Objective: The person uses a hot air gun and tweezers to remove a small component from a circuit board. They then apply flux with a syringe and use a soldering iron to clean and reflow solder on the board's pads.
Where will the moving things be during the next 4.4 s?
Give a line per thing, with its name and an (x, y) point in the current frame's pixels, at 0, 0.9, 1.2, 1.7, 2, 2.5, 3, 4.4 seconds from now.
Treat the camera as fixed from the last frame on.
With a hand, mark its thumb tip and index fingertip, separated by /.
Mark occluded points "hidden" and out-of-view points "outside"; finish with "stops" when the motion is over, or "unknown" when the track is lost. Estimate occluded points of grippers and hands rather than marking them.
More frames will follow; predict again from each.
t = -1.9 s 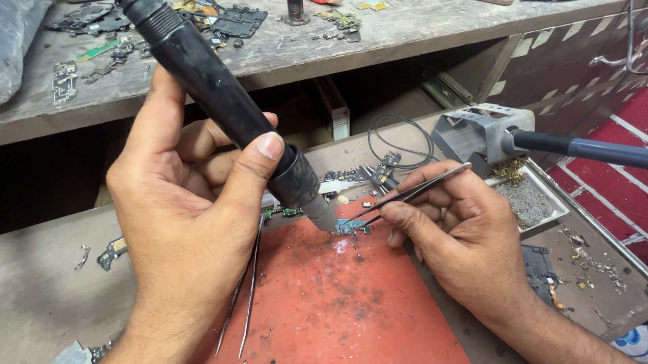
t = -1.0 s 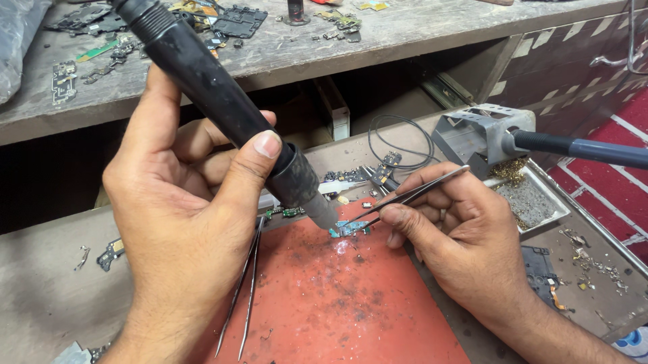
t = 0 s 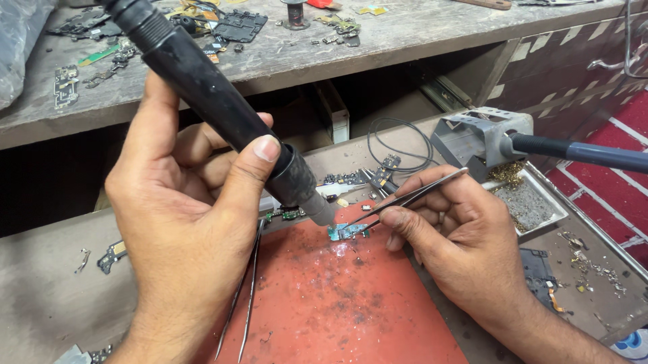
left hand: (271, 142)/(174, 43) (271, 152)/(183, 55) (270, 149)/(179, 49) (270, 147)/(178, 46) stops

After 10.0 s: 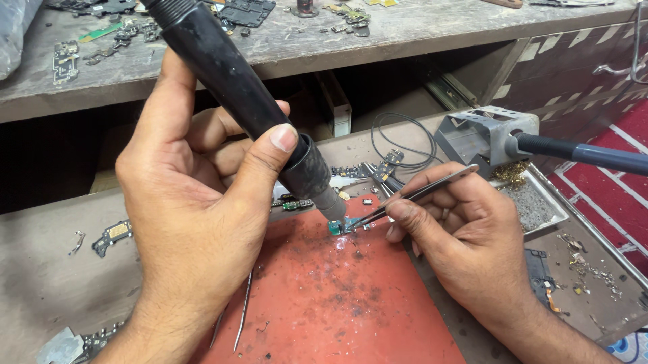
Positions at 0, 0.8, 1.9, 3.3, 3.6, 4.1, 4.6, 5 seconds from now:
black hot air gun: (245, 99) (264, 100) (263, 101) (233, 96) (231, 95) (239, 98) (246, 101) (249, 102)
left hand: (283, 135)/(192, 30) (305, 143)/(206, 22) (303, 142)/(208, 23) (276, 133)/(180, 22) (274, 131)/(187, 18) (280, 134)/(202, 23) (289, 131)/(208, 11) (288, 137)/(202, 27)

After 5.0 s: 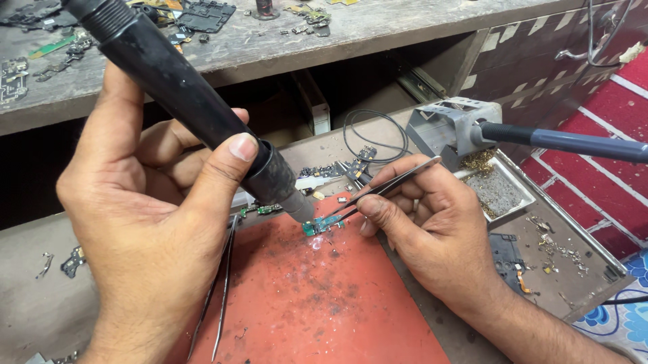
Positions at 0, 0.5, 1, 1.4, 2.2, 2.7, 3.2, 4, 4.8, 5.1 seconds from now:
black hot air gun: (198, 109) (205, 111) (209, 113) (187, 102) (186, 102) (188, 104) (186, 104) stops
left hand: (243, 143)/(140, 34) (250, 147)/(144, 38) (255, 150)/(153, 37) (235, 135)/(123, 22) (235, 137)/(126, 23) (237, 139)/(130, 27) (236, 139)/(128, 29) (233, 140)/(130, 32) (234, 138)/(128, 26) (234, 137)/(123, 25)

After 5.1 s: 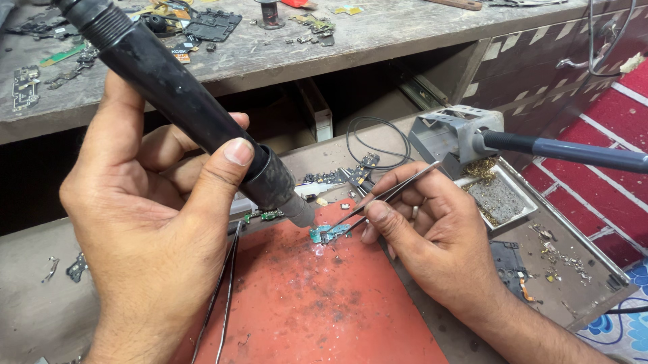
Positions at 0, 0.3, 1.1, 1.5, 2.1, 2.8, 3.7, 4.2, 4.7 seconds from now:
metal tweezers: (383, 196) (383, 197) (386, 196) (404, 184) (398, 186) (413, 183) (383, 200) (376, 205) (375, 206)
tiny dark connector component: hidden (327, 236) (328, 235) (339, 205) (333, 208) stops
left hand: (243, 145)/(140, 38) (240, 147)/(138, 41) (238, 146)/(133, 41) (237, 144)/(127, 37) (237, 145)/(131, 38) (236, 142)/(123, 38) (233, 146)/(127, 38) (237, 144)/(135, 36) (240, 146)/(139, 40)
right hand: (375, 208)/(377, 194) (375, 208)/(377, 194) (378, 207)/(381, 194) (388, 194)/(397, 178) (378, 200)/(386, 184) (396, 196)/(403, 177) (366, 214)/(373, 199) (364, 217)/(367, 206) (362, 216)/(365, 206)

